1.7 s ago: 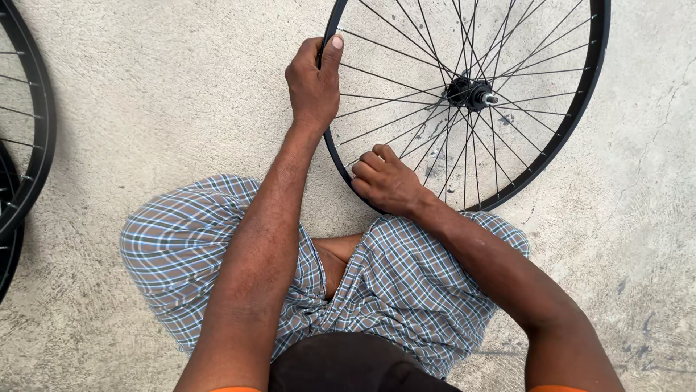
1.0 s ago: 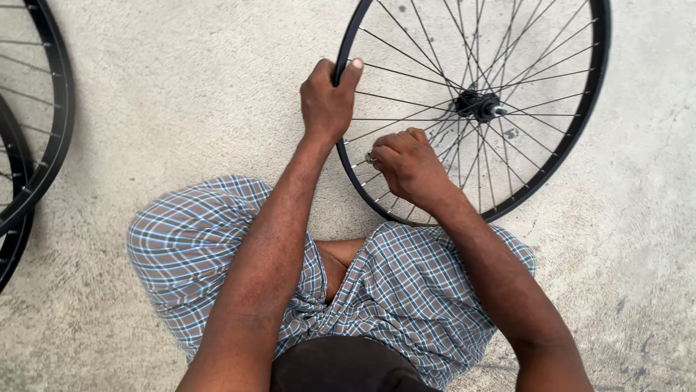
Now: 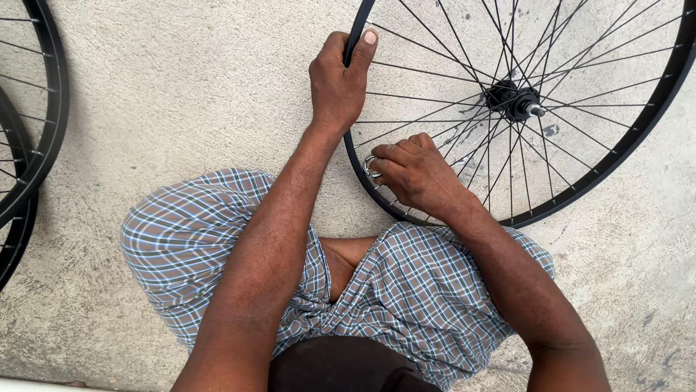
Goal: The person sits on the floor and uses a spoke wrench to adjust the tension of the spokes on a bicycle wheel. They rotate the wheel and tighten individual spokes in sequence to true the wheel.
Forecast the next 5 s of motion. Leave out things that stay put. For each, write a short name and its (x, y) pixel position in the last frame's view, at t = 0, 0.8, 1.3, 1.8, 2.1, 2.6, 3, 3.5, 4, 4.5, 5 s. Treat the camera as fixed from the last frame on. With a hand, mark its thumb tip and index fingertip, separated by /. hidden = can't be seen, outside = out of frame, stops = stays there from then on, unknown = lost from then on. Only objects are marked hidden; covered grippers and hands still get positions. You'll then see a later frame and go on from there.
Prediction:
round metal spoke wrench: (373, 167) (371, 168) (368, 151) (392, 160) (385, 162) (381, 163) (368, 151) (396, 159) (394, 157) (384, 159) (388, 159)
left hand: (371, 40)/(360, 64) (368, 35)/(361, 60) (377, 31)/(370, 53) (388, 30)/(380, 52) (387, 31)/(381, 49) (384, 33)/(378, 48) (380, 30)/(372, 50) (389, 28)/(383, 47) (392, 27)/(384, 45) (382, 29)/(375, 47) (383, 29)/(375, 48)
right hand: (378, 182)/(371, 166) (370, 171)/(367, 162) (378, 156)/(388, 163) (395, 163)/(390, 153) (388, 172)/(388, 164) (382, 179)/(378, 164) (379, 154)/(393, 164) (386, 169)/(388, 150) (388, 165)/(391, 153) (387, 162)/(384, 153) (393, 167)/(388, 157)

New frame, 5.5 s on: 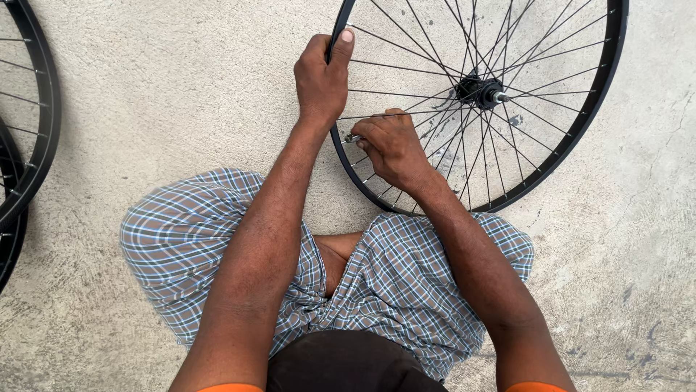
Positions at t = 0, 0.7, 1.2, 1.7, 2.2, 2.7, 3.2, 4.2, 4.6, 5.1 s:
round metal spoke wrench: (352, 138) (344, 142) (366, 166) (360, 158) (359, 160) (370, 126) (341, 136) (377, 130) (365, 167) (357, 176)
left hand: (348, 34)/(345, 59) (333, 30)/(339, 54) (352, 33)/(347, 52) (351, 33)/(345, 58) (352, 37)/(349, 54) (348, 35)/(343, 57) (338, 40)/(336, 59) (342, 38)/(338, 47) (342, 36)/(335, 30) (338, 42)/(332, 42)
right hand: (360, 142)/(353, 133) (345, 143)/(342, 130) (372, 166)/(365, 158) (359, 174)/(357, 162) (364, 170)/(358, 159) (367, 139)/(372, 129) (340, 142)/(342, 131) (369, 143)/(379, 137) (378, 169)/(368, 163) (363, 178)/(357, 171)

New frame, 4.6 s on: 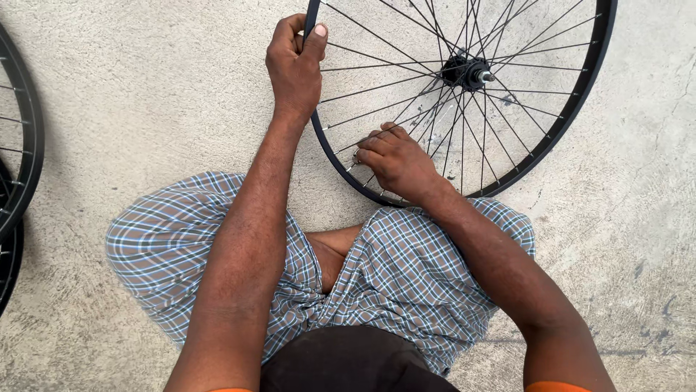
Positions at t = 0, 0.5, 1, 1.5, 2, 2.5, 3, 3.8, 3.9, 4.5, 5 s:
round metal spoke wrench: (358, 159) (351, 169) (372, 160) (348, 146) (342, 148) (341, 153) (344, 151) (347, 150) (344, 149) (343, 150) (349, 146)
left hand: (322, 26)/(315, 21) (319, 33)/(314, 34) (322, 43)/(318, 47) (320, 44)/(312, 55) (321, 42)/(314, 56) (315, 35)/(318, 52) (312, 29)/(322, 53) (320, 29)/(325, 50) stops
right hand: (372, 160)/(361, 155) (358, 170)/(351, 163) (375, 171)/(373, 159) (355, 146)/(346, 137) (343, 153)/(341, 143) (345, 152)/(341, 143) (348, 160)/(342, 147) (357, 161)/(339, 136) (356, 156)/(338, 142) (337, 149)/(338, 141) (345, 135)/(349, 140)

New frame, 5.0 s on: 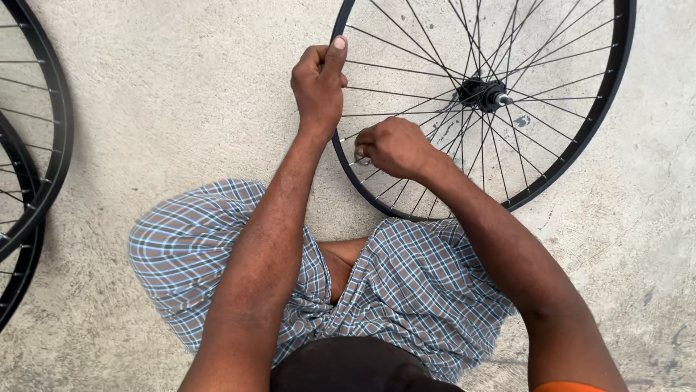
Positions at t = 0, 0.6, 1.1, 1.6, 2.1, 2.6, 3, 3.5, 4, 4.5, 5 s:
round metal spoke wrench: (362, 158) (350, 136) (354, 132) (346, 136) (345, 140) (362, 164) (359, 152) (361, 150) (357, 155) (364, 165) (377, 155)
left hand: (340, 45)/(342, 64) (331, 42)/(338, 67) (315, 43)/(339, 61) (319, 43)/(338, 63) (331, 41)/(341, 68) (348, 39)/(345, 61) (349, 38)/(346, 63) (348, 39)/(347, 61) (351, 37)/(346, 62) (352, 39)/(346, 52) (346, 48)/(339, 70)
right hand: (359, 147)/(362, 151) (357, 143)/(352, 129) (360, 139)/(355, 127) (346, 155)/(348, 141) (349, 142)/(343, 131) (375, 160)/(365, 155) (366, 157)/(362, 150) (362, 161)/(359, 153) (357, 162)/(357, 149) (356, 156)/(366, 157) (376, 163)/(377, 153)

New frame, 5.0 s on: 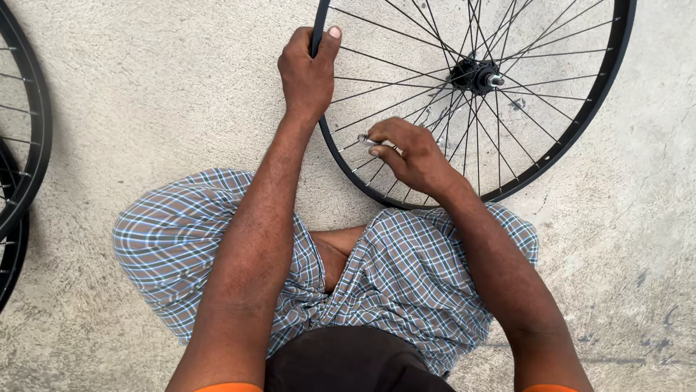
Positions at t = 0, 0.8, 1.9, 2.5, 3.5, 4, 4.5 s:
black spoked bicycle wheel: (474, 74) (473, 75) (472, 76) (468, 78) (529, 102) (470, 81) (472, 81)
round metal spoke wrench: (370, 142) (349, 145) (343, 151) (344, 150) (388, 175) (357, 151) (352, 156)
left hand: (336, 31)/(329, 54) (334, 35)/(327, 51) (330, 35)/(324, 56) (325, 30)/(325, 44) (385, 82)/(372, 60) (316, 37)/(326, 45) (323, 37)/(330, 50)
right hand: (368, 150)/(370, 140) (353, 150)/(350, 139) (343, 164)/(342, 138) (349, 151)/(347, 140) (392, 171)/(391, 161) (353, 157)/(357, 141) (352, 159)/(349, 151)

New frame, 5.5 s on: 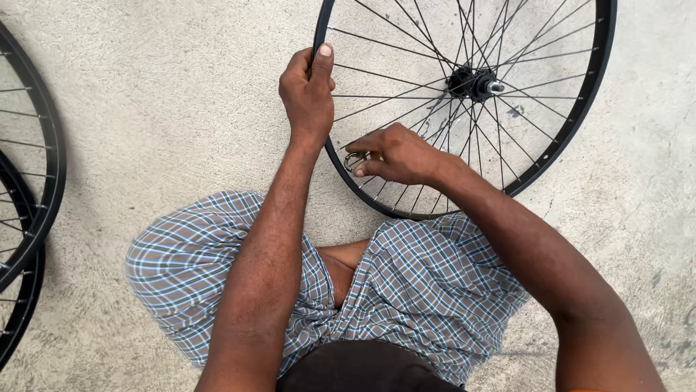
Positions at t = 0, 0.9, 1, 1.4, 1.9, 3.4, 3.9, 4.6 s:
black spoked bicycle wheel: (471, 82) (470, 78) (471, 79) (471, 81) (469, 81) (470, 81) (473, 78) (609, 273)
round metal spoke wrench: (356, 162) (357, 160) (356, 163) (356, 162) (350, 162) (354, 163) (357, 159) (398, 277)
left hand: (325, 50)/(331, 64) (332, 48)/(338, 61) (331, 49)/(336, 60) (329, 50)/(334, 63) (326, 51)/(332, 65) (327, 52)/(335, 67) (344, 56)/(340, 59) (416, 184)/(403, 154)
right hand: (352, 174)/(344, 149) (369, 176)/(356, 152) (356, 177)/(347, 149) (359, 176)/(349, 148) (357, 172)/(360, 170) (361, 161)/(360, 155) (356, 160)/(354, 151) (404, 281)/(398, 273)

